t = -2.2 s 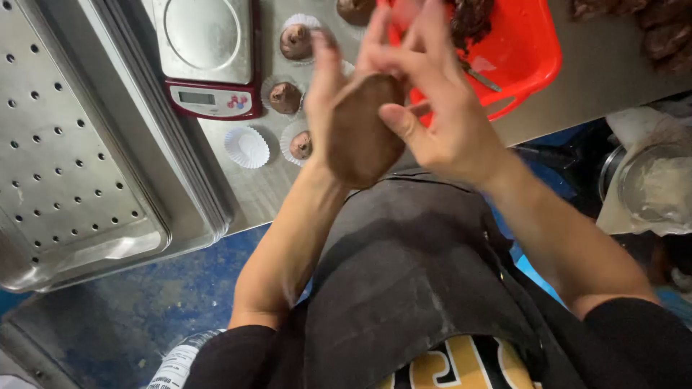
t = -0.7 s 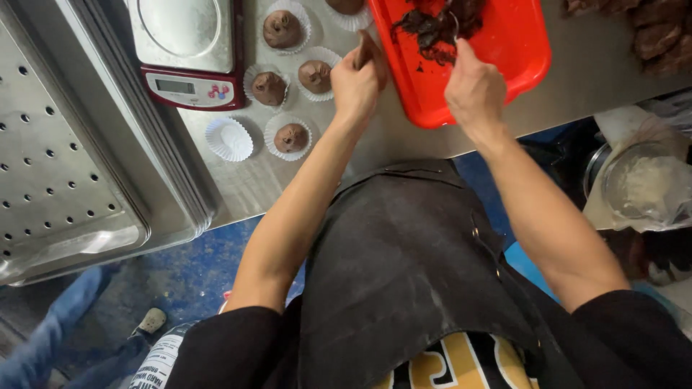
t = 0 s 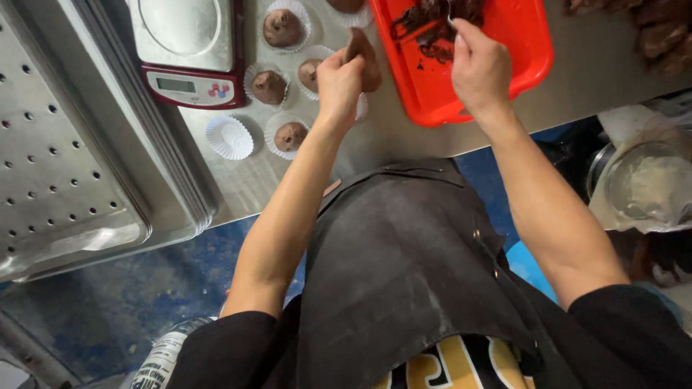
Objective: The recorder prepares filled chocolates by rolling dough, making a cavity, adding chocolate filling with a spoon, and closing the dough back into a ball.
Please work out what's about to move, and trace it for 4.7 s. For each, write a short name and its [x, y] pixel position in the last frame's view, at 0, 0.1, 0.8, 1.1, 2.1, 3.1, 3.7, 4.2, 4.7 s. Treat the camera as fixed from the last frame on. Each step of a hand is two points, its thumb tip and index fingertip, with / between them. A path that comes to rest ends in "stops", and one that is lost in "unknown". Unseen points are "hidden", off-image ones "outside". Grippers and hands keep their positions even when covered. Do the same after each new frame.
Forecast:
brown chocolate dough piece: [364, 59] [369, 55] [383, 37] [371, 30] [388, 44] [397, 61] [407, 86] [400, 108] [403, 95]
metal spoon: [450, 15] [436, 22] [405, 42] [424, 48] hidden hidden hidden hidden hidden
left hand: [360, 59]/[368, 56] [368, 57]/[377, 54] [350, 27]/[380, 18] [334, 18]/[365, 3] [370, 44]/[385, 18] [400, 73]/[403, 39] [407, 87]/[421, 55] [398, 109]/[419, 73] [386, 74]/[407, 61]
right hand: [462, 36]/[456, 23] [440, 40]/[436, 27] [432, 78]/[418, 45] [460, 89]/[449, 58] [418, 67]/[424, 64] [419, 77]/[434, 75] [431, 91]/[434, 73] [410, 117]/[409, 92] [412, 106]/[419, 93]

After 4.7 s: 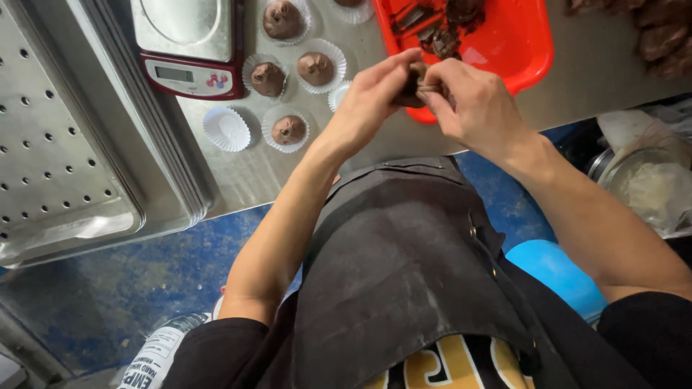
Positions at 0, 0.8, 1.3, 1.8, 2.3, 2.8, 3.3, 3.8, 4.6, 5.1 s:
brown chocolate dough piece: [413, 85] [409, 86] [405, 89] [389, 86] [399, 101] [395, 81] [390, 87] [373, 85] [346, 94] [358, 106]
left hand: [397, 62]/[418, 51] [390, 89]/[383, 22] [382, 65]/[386, 28] [352, 71]/[400, 58] [369, 57]/[429, 69] [339, 49]/[407, 56] [349, 54]/[402, 52] [319, 58]/[388, 61] [265, 115]/[301, 105] [311, 87]/[353, 81]
right hand: [423, 96]/[431, 82] [415, 99]/[426, 88] [409, 97]/[412, 81] [414, 90]/[425, 73] [419, 102]/[421, 89] [419, 81]/[428, 76] [412, 84]/[421, 79] [420, 73]/[415, 36] [360, 100]/[351, 85] [357, 115]/[356, 88]

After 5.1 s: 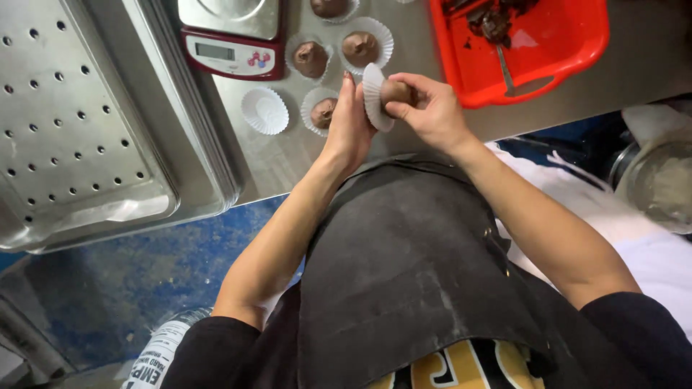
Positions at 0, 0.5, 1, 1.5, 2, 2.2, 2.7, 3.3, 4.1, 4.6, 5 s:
brown chocolate dough piece: [396, 96] [419, 94] [456, 105] [451, 100] stops
brown chocolate dough piece: hidden hidden hidden hidden hidden [588, 92] [520, 107] [416, 129] [397, 72] [411, 77] [405, 73]
metal spoon: [503, 65] [503, 65] [503, 65] [503, 65] [503, 65] [503, 65] [503, 65] [503, 65] [505, 58] [507, 53] [543, 12]
white paper liner: [374, 97] [401, 96] [449, 102] [455, 99] stops
white paper liner: hidden [372, 115] [404, 114] stops
left hand: [343, 77]/[384, 73] [339, 90]/[355, 75] [368, 92]/[396, 116] [374, 87]/[398, 104] [346, 62]/[391, 67] [381, 39]/[426, 30] [395, 23]/[463, 3] [354, 0]/outside [378, 56]/[401, 47] [395, 69]/[407, 56] [402, 75]/[409, 56]
right hand: [389, 107]/[389, 79] [405, 107]/[406, 76] [435, 118]/[450, 81] [679, 38]/[673, 38] outside [632, 47]/[599, 79] outside [401, 39]/outside [518, 31]/[508, 27] [505, 72]/[518, 72] [546, 42]/[545, 33]

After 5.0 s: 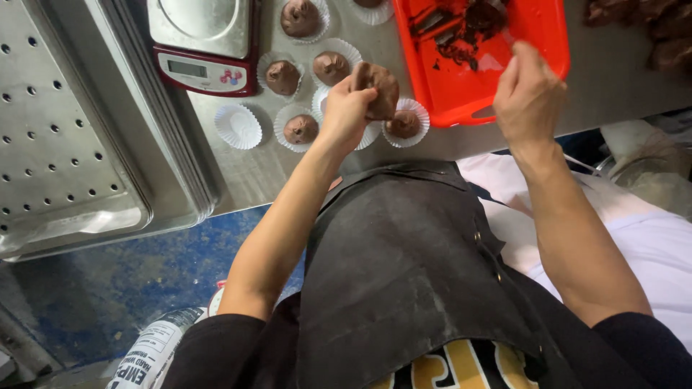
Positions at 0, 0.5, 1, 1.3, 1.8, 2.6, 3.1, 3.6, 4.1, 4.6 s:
brown chocolate dough piece: [376, 90] [401, 86] [402, 77] [389, 67] [397, 54] [407, 68] [401, 63] [400, 73] [393, 66] [394, 68]
metal spoon: [505, 35] [491, 53] [448, 75] [459, 67] [447, 64] [454, 77] [461, 70] [503, 56] [483, 68] [619, 53]
left hand: [373, 92]/[380, 73] [401, 87]/[412, 73] [398, 73]/[407, 59] [377, 58]/[392, 47] [373, 41]/[402, 32] [404, 63]/[411, 40] [404, 58]/[411, 39] [393, 73]/[409, 46] [391, 68]/[399, 38] [382, 56]/[398, 40]
right hand: [509, 63]/[509, 53] [500, 62]/[491, 55] [470, 90]/[453, 93] [473, 90]/[455, 88] [462, 100]/[454, 71] [477, 85]/[485, 92] [488, 83]/[492, 97] [511, 77]/[513, 83] [505, 81]/[508, 92] [590, 78]/[585, 77]

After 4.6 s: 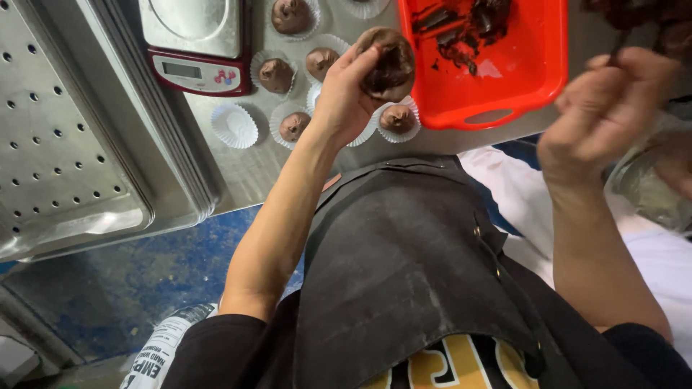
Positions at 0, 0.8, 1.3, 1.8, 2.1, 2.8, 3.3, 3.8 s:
brown chocolate dough piece: [386, 63] [381, 61] [387, 59] [393, 55] [400, 62] [410, 78] [417, 91] [415, 107]
metal spoon: [621, 39] [451, 81] [483, 59] [460, 51] stops
left hand: [373, 51]/[389, 33] [390, 68]/[385, 34] [378, 71]/[389, 30] [403, 68]/[389, 26] [412, 81]/[402, 30] [410, 92]/[420, 53] [413, 104]/[435, 72] [409, 99]/[418, 59]
right hand: [590, 67]/[584, 66] [480, 89]/[483, 95] [502, 76]/[501, 84] [418, 86]/[424, 69] [433, 74]/[449, 55] [434, 90]/[444, 72] [428, 103]/[442, 76] [424, 112]/[432, 94]

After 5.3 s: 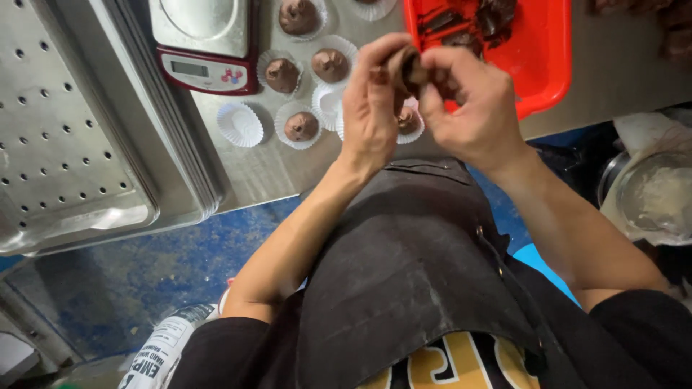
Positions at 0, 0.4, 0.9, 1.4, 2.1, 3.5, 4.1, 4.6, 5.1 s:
brown chocolate dough piece: [409, 73] [418, 95] [410, 105] [408, 93] [399, 105] [345, 123] [379, 59] [391, 54] [391, 54]
white paper liner: hidden hidden hidden hidden hidden [337, 125] [380, 54] [392, 54] [392, 54]
left hand: [376, 77]/[403, 50] [385, 64]/[437, 64] [384, 51]/[437, 83] [371, 50]/[427, 70] [373, 60]/[408, 60] [306, 100]/[349, 97] [322, 117]/[345, 120] [317, 113]/[331, 129] [321, 91]/[346, 114]
right hand: [425, 87]/[423, 63] [436, 101]/[436, 78] [423, 109]/[428, 88] [429, 91]/[436, 79] [411, 105]/[412, 87] [350, 134]/[342, 103] [376, 74]/[383, 34] [502, 24]/outside outside

